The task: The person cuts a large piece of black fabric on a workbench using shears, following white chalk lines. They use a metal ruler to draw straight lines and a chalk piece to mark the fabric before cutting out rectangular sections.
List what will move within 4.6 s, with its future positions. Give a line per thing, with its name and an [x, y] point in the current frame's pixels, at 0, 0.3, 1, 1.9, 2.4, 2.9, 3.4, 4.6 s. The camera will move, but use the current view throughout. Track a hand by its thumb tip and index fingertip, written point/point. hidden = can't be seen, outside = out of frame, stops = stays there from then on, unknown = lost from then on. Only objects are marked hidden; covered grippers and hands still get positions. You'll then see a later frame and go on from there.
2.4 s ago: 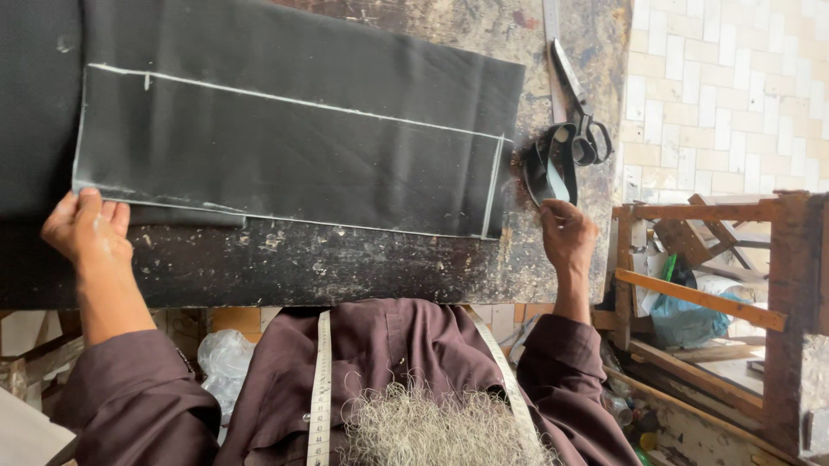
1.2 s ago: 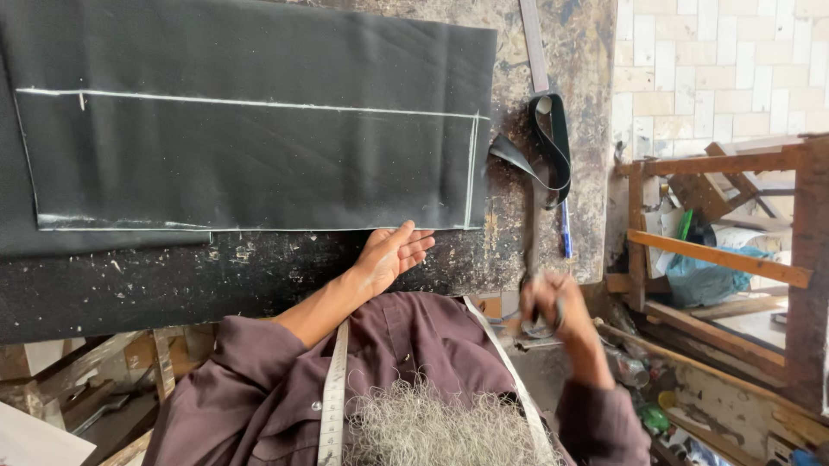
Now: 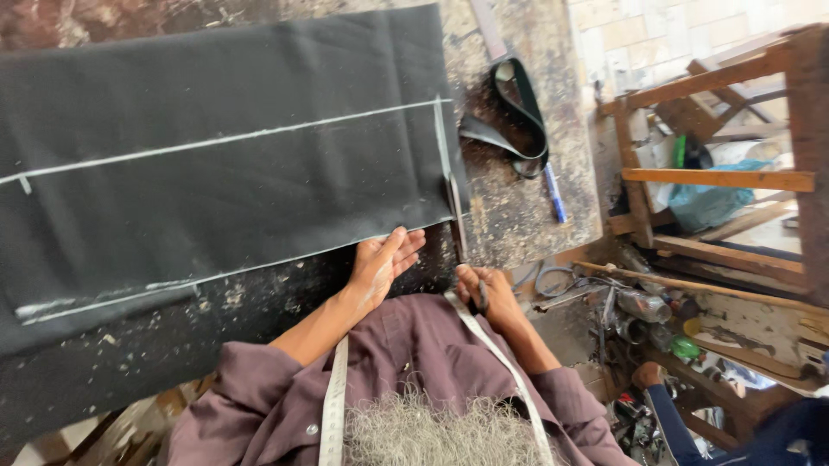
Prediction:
black-handled shears: [461, 246] [474, 236] [462, 216] [458, 179] [455, 175] [448, 186] [548, 77] [466, 44]
chalk-marked black fabric: [233, 162] [264, 147] [266, 158] [254, 160] [253, 165] [243, 183] [249, 195] [202, 239]
left hand: [398, 229]/[412, 235] [408, 221]/[420, 225] [405, 228]/[420, 233] [405, 229]/[417, 235] [406, 230]/[418, 236] [406, 231]/[419, 236] [401, 254]/[412, 258] [353, 281]/[363, 280]
right hand: [459, 264]/[464, 292] [465, 253]/[469, 283] [455, 231]/[457, 258] [454, 185]/[453, 215] [452, 180]/[452, 215] [447, 197]/[455, 230] [530, 104]/[555, 117] [482, 70]/[491, 64]

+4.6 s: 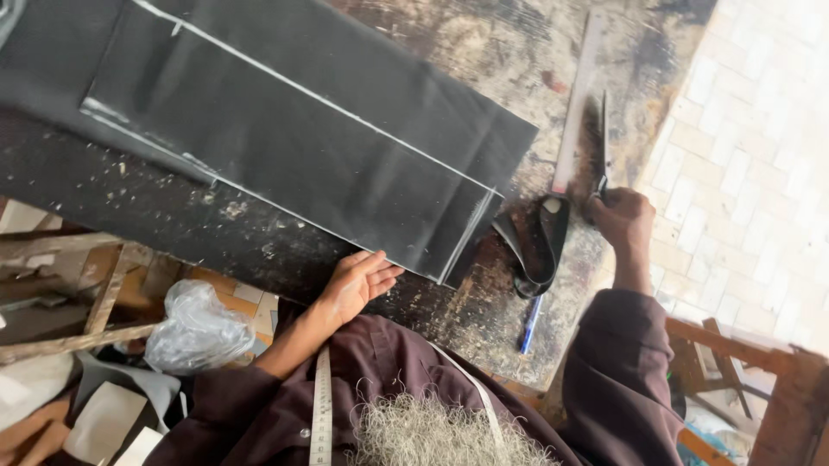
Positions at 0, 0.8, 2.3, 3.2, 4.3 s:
black-handled shears: [602, 175] [644, 153] stops
metal ruler: [578, 106] [591, 122] [119, 58] [132, 76] [511, 172]
chalk-marked black fabric: [304, 123] [413, 46] stops
left hand: [377, 252]/[382, 258] [315, 231]/[317, 221] [118, 143]/[146, 169] [136, 155]/[163, 181] [494, 141]/[501, 133]
right hand: [596, 201]/[605, 203] [555, 185]/[587, 174] [173, 41]/[169, 13] [180, 46]/[178, 19] [467, 249]/[462, 246]

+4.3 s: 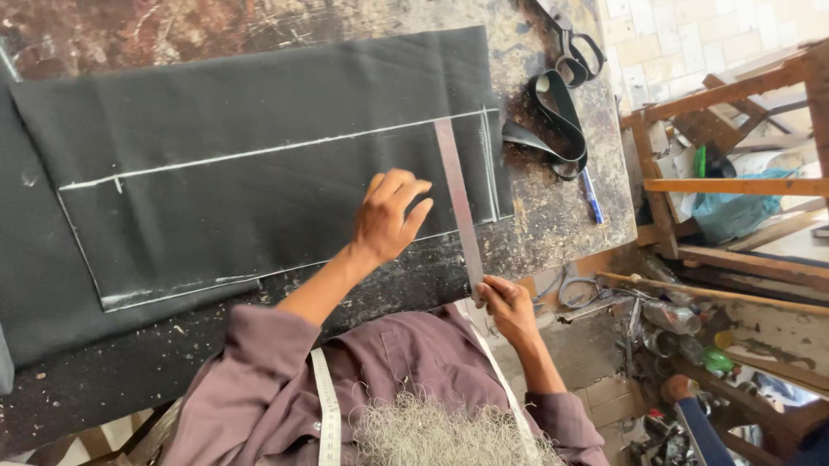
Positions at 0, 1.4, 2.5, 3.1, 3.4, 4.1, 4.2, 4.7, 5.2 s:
metal ruler: [460, 207] [481, 187] [480, 198] [475, 191] [477, 185] [476, 186] [474, 186] [482, 192] [475, 183]
pale chalk piece: [543, 83] [543, 83] [543, 83] [543, 83] [543, 83] [491, 90] [474, 94] [465, 106] [555, 215]
curled black fabric strip: [554, 127] [554, 127] [538, 141] [543, 130] [553, 130] stops
left hand: [425, 204]/[424, 191] [480, 194]/[472, 135] [479, 204]/[471, 146] [474, 197]/[467, 140] [475, 193]/[469, 135] [475, 192]/[466, 132] [476, 192]/[465, 132] [480, 196]/[467, 142] [450, 192]/[441, 152]
right hand: [480, 286]/[474, 285] [546, 198]/[557, 220] [533, 106]/[534, 89] [541, 89]/[539, 94] [535, 92]/[551, 103] [493, 91]/[491, 85] [480, 100]/[477, 92] [469, 104]/[467, 99] [556, 204]/[548, 201]

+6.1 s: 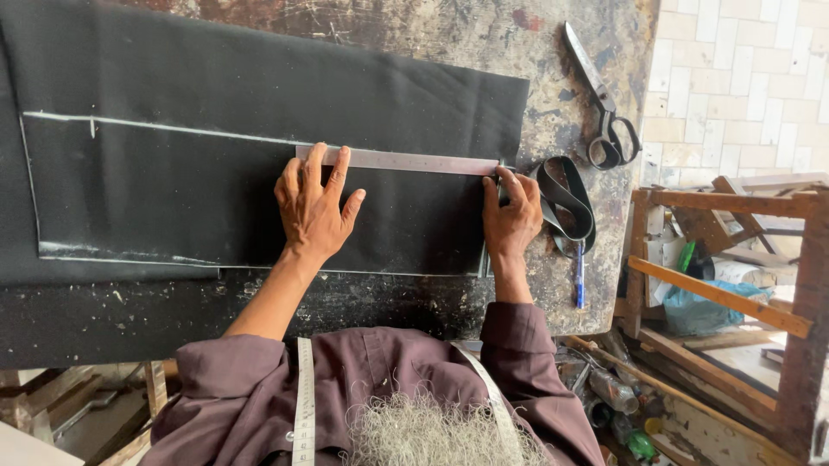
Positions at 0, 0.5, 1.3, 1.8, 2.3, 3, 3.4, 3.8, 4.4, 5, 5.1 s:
black-handled shears: [605, 106] [605, 106] [605, 106] [605, 106] [605, 106] [515, 100] [592, 116] [574, 237] [534, 246] [572, 227] [586, 238]
metal ruler: [398, 162] [408, 166] [408, 169] [421, 179] [408, 132] [447, 93] [538, 92] stops
pale chalk piece: [497, 179] hidden hidden hidden [482, 284] stops
chalk-marked black fabric: [272, 149] [272, 149] [272, 149] [272, 149] [272, 149] [272, 149] [272, 149] [272, 149] [318, 194] [325, 181] [323, 178]
left hand: [362, 191]/[343, 152] [360, 198]/[344, 160] [362, 208]/[346, 172] [381, 195]/[372, 159] [363, 144]/[361, 139] [447, 140]/[440, 119] [417, 244]/[419, 233] [452, 265]/[433, 242] [424, 265]/[435, 246] [415, 247]/[412, 241] [411, 244]/[407, 242]
right hand: [489, 179]/[499, 171] [495, 186]/[502, 183] [493, 179]/[499, 178] [474, 189]/[487, 191] [533, 236]/[542, 222] [520, 110]/[542, 91] [612, 105]/[606, 115] [602, 218]/[603, 225] [563, 199]/[560, 216] [610, 190]/[613, 215] [625, 198]/[632, 221]

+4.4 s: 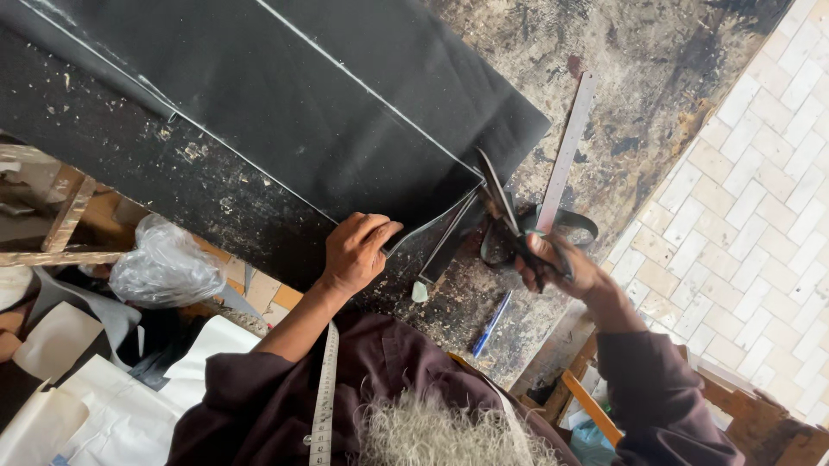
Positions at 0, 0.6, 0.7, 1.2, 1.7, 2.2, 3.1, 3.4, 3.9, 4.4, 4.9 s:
black-handled shears: [514, 230] [551, 242] [557, 258] [528, 221] [531, 194] [522, 184] [490, 167] [482, 168] [443, 140] [406, 113] [386, 103]
chalk-marked black fabric: [330, 91] [343, 85] [341, 83] [320, 63] [320, 63] [321, 72] [320, 72] [319, 73] [318, 67] [321, 69] [321, 60]
left hand: [379, 237]/[399, 225] [382, 214]/[381, 208] [379, 209]/[376, 207] [385, 220]/[386, 213] [377, 235]/[394, 215] [378, 242]/[395, 215] [365, 184]/[358, 154] [366, 186]/[359, 156] [367, 185]/[359, 156] [372, 184]/[362, 155] [378, 184]/[365, 156]
right hand: [533, 248]/[520, 265] [575, 262]/[563, 290] [584, 275]/[575, 303] [524, 254]/[512, 274] [541, 228]/[544, 241] [539, 220]/[548, 239] [512, 208]/[529, 223] [515, 201]/[523, 222] [473, 182]/[502, 193] [445, 154]/[473, 164] [433, 141]/[467, 156]

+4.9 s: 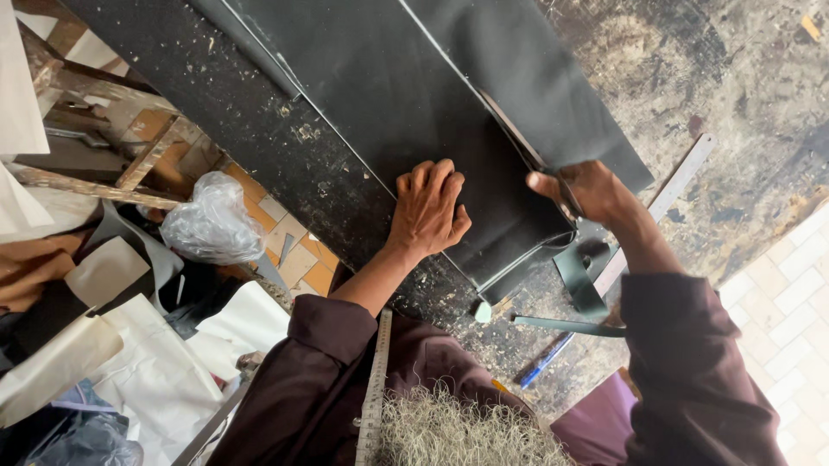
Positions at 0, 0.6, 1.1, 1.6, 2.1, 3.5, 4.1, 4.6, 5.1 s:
black-handled shears: [535, 160] [511, 126] [498, 102] [480, 85] [444, 43] outside outside outside outside
chalk-marked black fabric: [440, 84] [430, 78] [417, 64] [396, 28] [391, 36] [374, 20] [370, 13] outside outside
left hand: [461, 209]/[456, 181] [462, 208]/[457, 182] [467, 208]/[465, 178] [410, 98]/[405, 100] [362, 27]/outside [366, 23]/outside [367, 20]/outside stops
right hand: [528, 180]/[553, 198] [507, 143]/[533, 166] [492, 115]/[522, 144] [471, 99]/[501, 120] [444, 54]/[475, 93] outside/[430, 26] outside outside outside

